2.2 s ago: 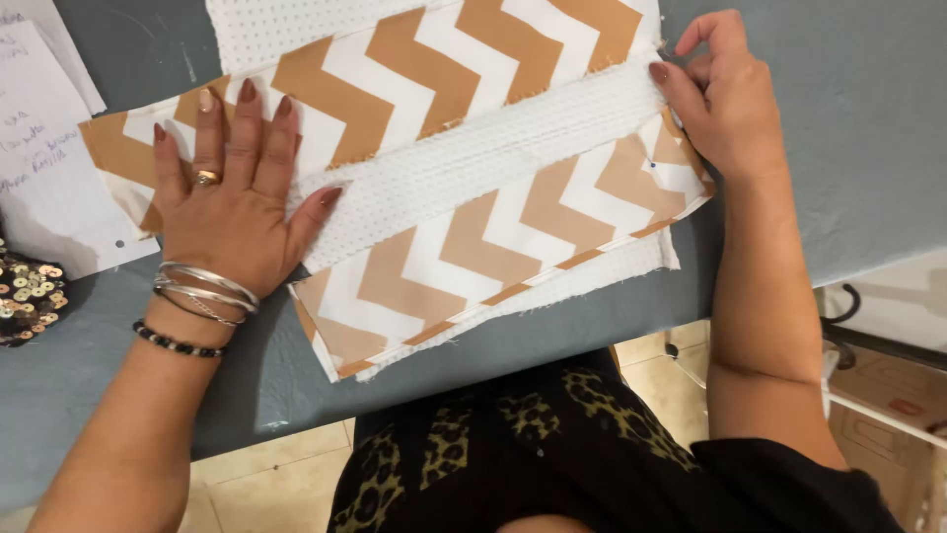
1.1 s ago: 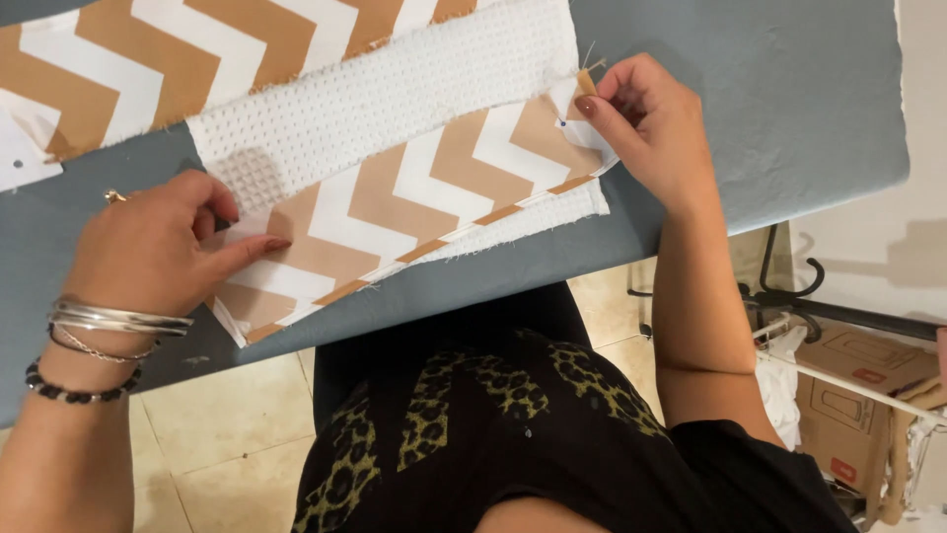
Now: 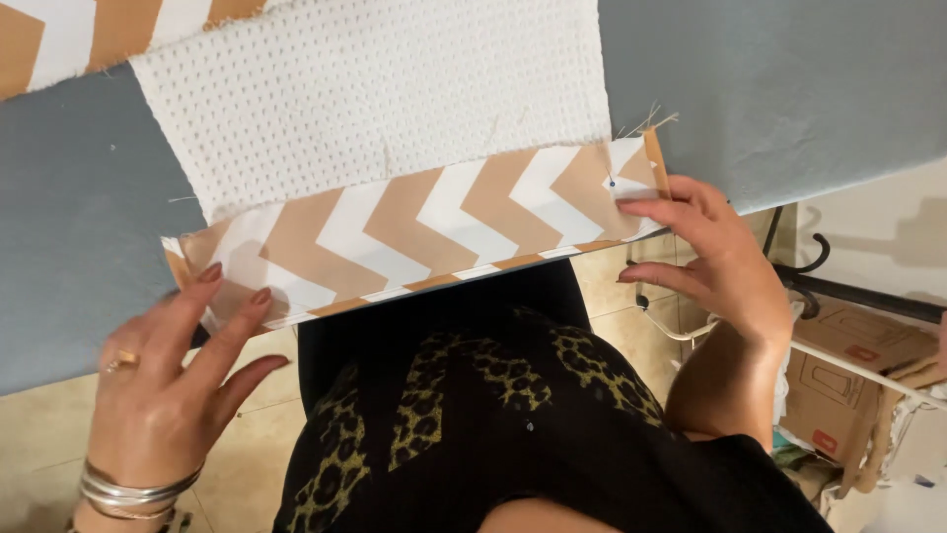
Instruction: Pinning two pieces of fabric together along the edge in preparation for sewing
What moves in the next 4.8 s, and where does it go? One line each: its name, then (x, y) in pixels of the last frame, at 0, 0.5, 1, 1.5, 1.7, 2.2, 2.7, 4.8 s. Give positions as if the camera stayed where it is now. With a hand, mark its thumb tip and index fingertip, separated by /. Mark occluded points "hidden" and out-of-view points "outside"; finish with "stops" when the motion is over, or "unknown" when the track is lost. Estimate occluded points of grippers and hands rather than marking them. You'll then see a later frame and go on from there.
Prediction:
tan and white chevron fabric strip with folded edges: (422, 232) (407, 224) (393, 178) (415, 250) (415, 250) (413, 248) (391, 212) (442, 183)
left hand: (279, 355)/(261, 303) (118, 298)/(95, 293) (97, 269)/(91, 262) (207, 361)/(208, 351) (206, 361)/(207, 348) (207, 360)/(210, 348) (106, 284)/(97, 266) (422, 198)/(438, 130)
right hand: (629, 276)/(626, 207) (700, 143)/(709, 135) (696, 99)/(719, 94) (657, 197)/(656, 197) (655, 197)/(653, 199) (656, 197)/(655, 201) (692, 125)/(693, 117) (699, 20)/(650, 25)

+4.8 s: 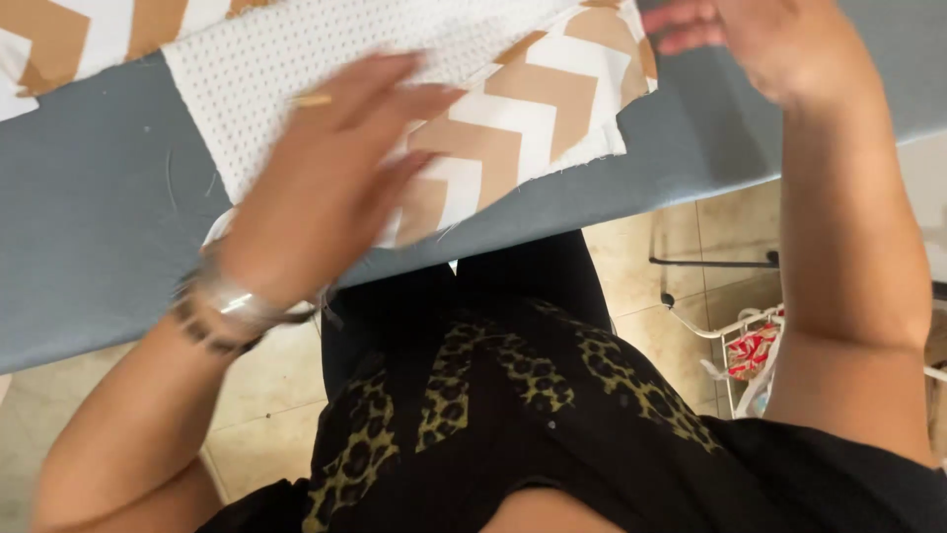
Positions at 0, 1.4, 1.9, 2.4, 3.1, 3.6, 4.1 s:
tan and white chevron fabric strip with folded edges: (451, 155) (461, 148) (461, 145) (461, 146) (405, 152) (411, 149) (419, 148)
left hand: (428, 156)/(442, 89) (262, 228)/(228, 210) (236, 256)/(256, 254) (244, 267)/(256, 262) (246, 270)/(257, 264) (236, 271)/(252, 265) (233, 266)/(253, 248)
right hand: outside (658, 85)/(676, 63) (670, 82)/(697, 46) (666, 92)/(692, 55) (602, 86)/(638, 52) (274, 166)/(235, 119) (299, 139)/(279, 126)

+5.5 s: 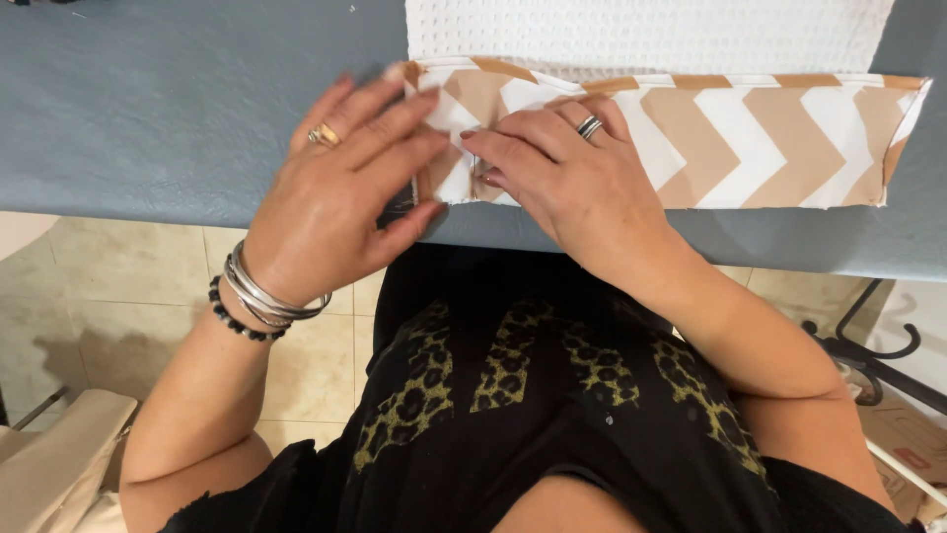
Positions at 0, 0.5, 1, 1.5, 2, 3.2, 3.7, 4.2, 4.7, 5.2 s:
tan and white chevron fabric strip with folded edges: (663, 141) (656, 140) (669, 138) (626, 141) (642, 141) (660, 133) (664, 140) (669, 129) (670, 117) (657, 130)
blue-headed sewing pin: hidden (476, 159) (512, 144) (551, 129) hidden hidden (705, 19) stops
left hand: (438, 199)/(447, 142) (429, 198)/(463, 185) (429, 207)/(466, 195) (429, 201)/(460, 188) (421, 211)/(454, 198) (443, 214)/(447, 196) (445, 160)/(458, 120) (438, 181)/(478, 155) (458, 209)/(486, 185) (465, 197)/(474, 191)
right hand: (480, 166)/(472, 138) (486, 164)/(471, 141) (508, 112)/(500, 110) (594, 123)/(584, 121) (590, 113)/(597, 110) (659, 73)/(700, 68) (670, 86)/(707, 80) (672, 55)/(709, 57) (548, 193)/(554, 168) (502, 205)/(501, 180)

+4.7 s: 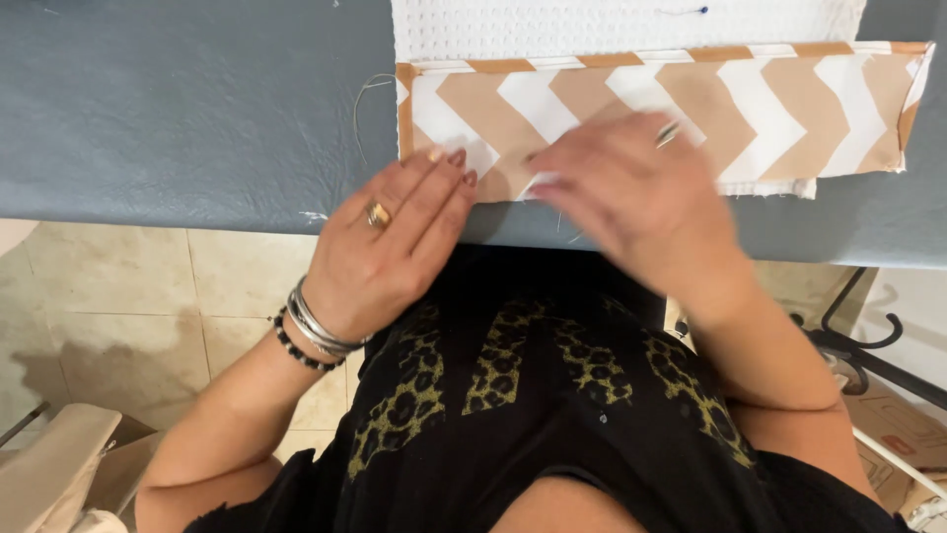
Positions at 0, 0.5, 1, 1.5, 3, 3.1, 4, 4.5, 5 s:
tan and white chevron fabric strip with folded edges: (658, 110) (646, 122) (641, 124) (629, 131) (626, 125) (625, 126) (629, 133) (649, 134) (634, 130)
left hand: (448, 205)/(476, 180) (456, 193)/(464, 187) (472, 201)/(473, 189) (451, 201)/(469, 187) (438, 201)/(455, 196) (437, 201)/(464, 193) (434, 192)/(459, 181) (431, 194)/(461, 186) (427, 203)/(463, 187)
right hand: (539, 188)/(544, 162) (492, 200)/(491, 175) (506, 172)/(516, 174) (491, 182)/(502, 177) (497, 172)/(473, 177) (471, 195)/(481, 180) (481, 102)/(479, 52) (441, 64)/(491, 67) (474, 162)/(483, 145)

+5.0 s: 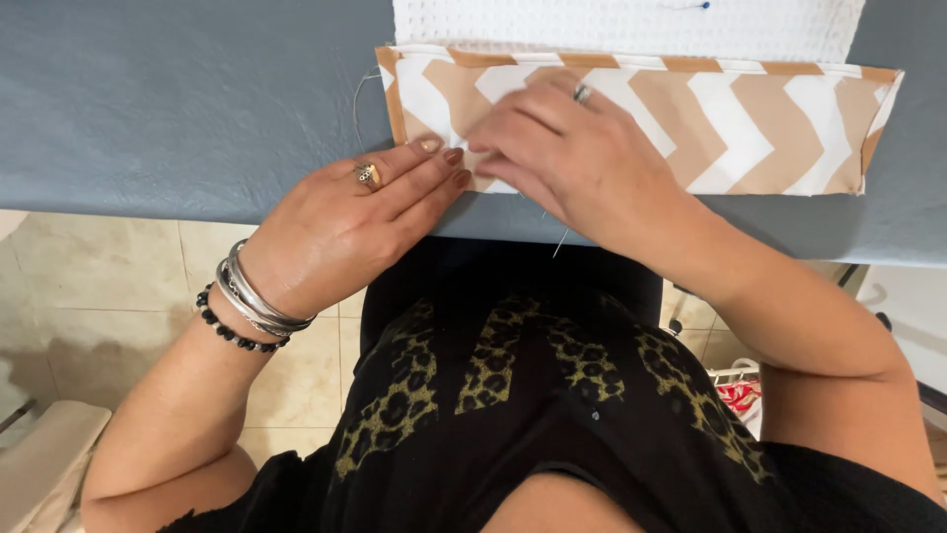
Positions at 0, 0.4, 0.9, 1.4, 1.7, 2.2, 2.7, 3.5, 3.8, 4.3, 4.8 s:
tan and white chevron fabric strip with folded edges: (636, 123) (624, 127) (582, 132) (571, 122) stops
left hand: (428, 196)/(464, 180) (410, 201)/(464, 180) (436, 255)/(453, 183) (430, 269)/(447, 185) (426, 273)/(445, 192) (423, 274)/(450, 189) (421, 270)/(451, 192) (423, 277)/(438, 191) (438, 262)/(437, 191) (448, 254)/(438, 190) (445, 264)/(434, 198)
right hand: (476, 155)/(485, 138) (697, 24)/(700, 6) outside (506, 184)/(491, 173) (492, 184)/(479, 176) (496, 169)/(475, 177) (486, 163)/(472, 174) (472, 170)/(472, 173) (484, 164)/(481, 170) (488, 171)/(482, 172) (468, 179)/(468, 155)

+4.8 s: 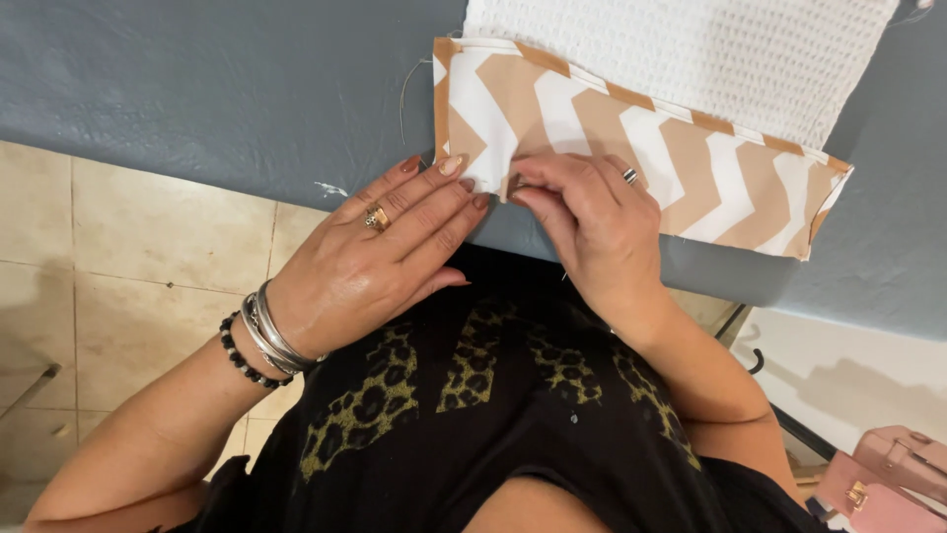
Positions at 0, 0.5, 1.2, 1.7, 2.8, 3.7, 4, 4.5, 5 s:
tan and white chevron fabric strip with folded edges: (633, 154) (647, 160) (643, 161) (633, 155) (598, 144) (595, 146) (602, 146) stops
left hand: (474, 269)/(483, 201) (512, 253)/(522, 194) (495, 251)/(492, 195) (485, 245)/(489, 193) (453, 243)/(483, 195) stops
right hand: (515, 187)/(525, 164) (525, 196)/(538, 173) (526, 181)/(536, 186) (520, 179)/(549, 183) (553, 179)/(556, 172) (570, 186)/(547, 199) (566, 182)/(537, 198) (514, 189)/(524, 180) (512, 185)/(512, 186)

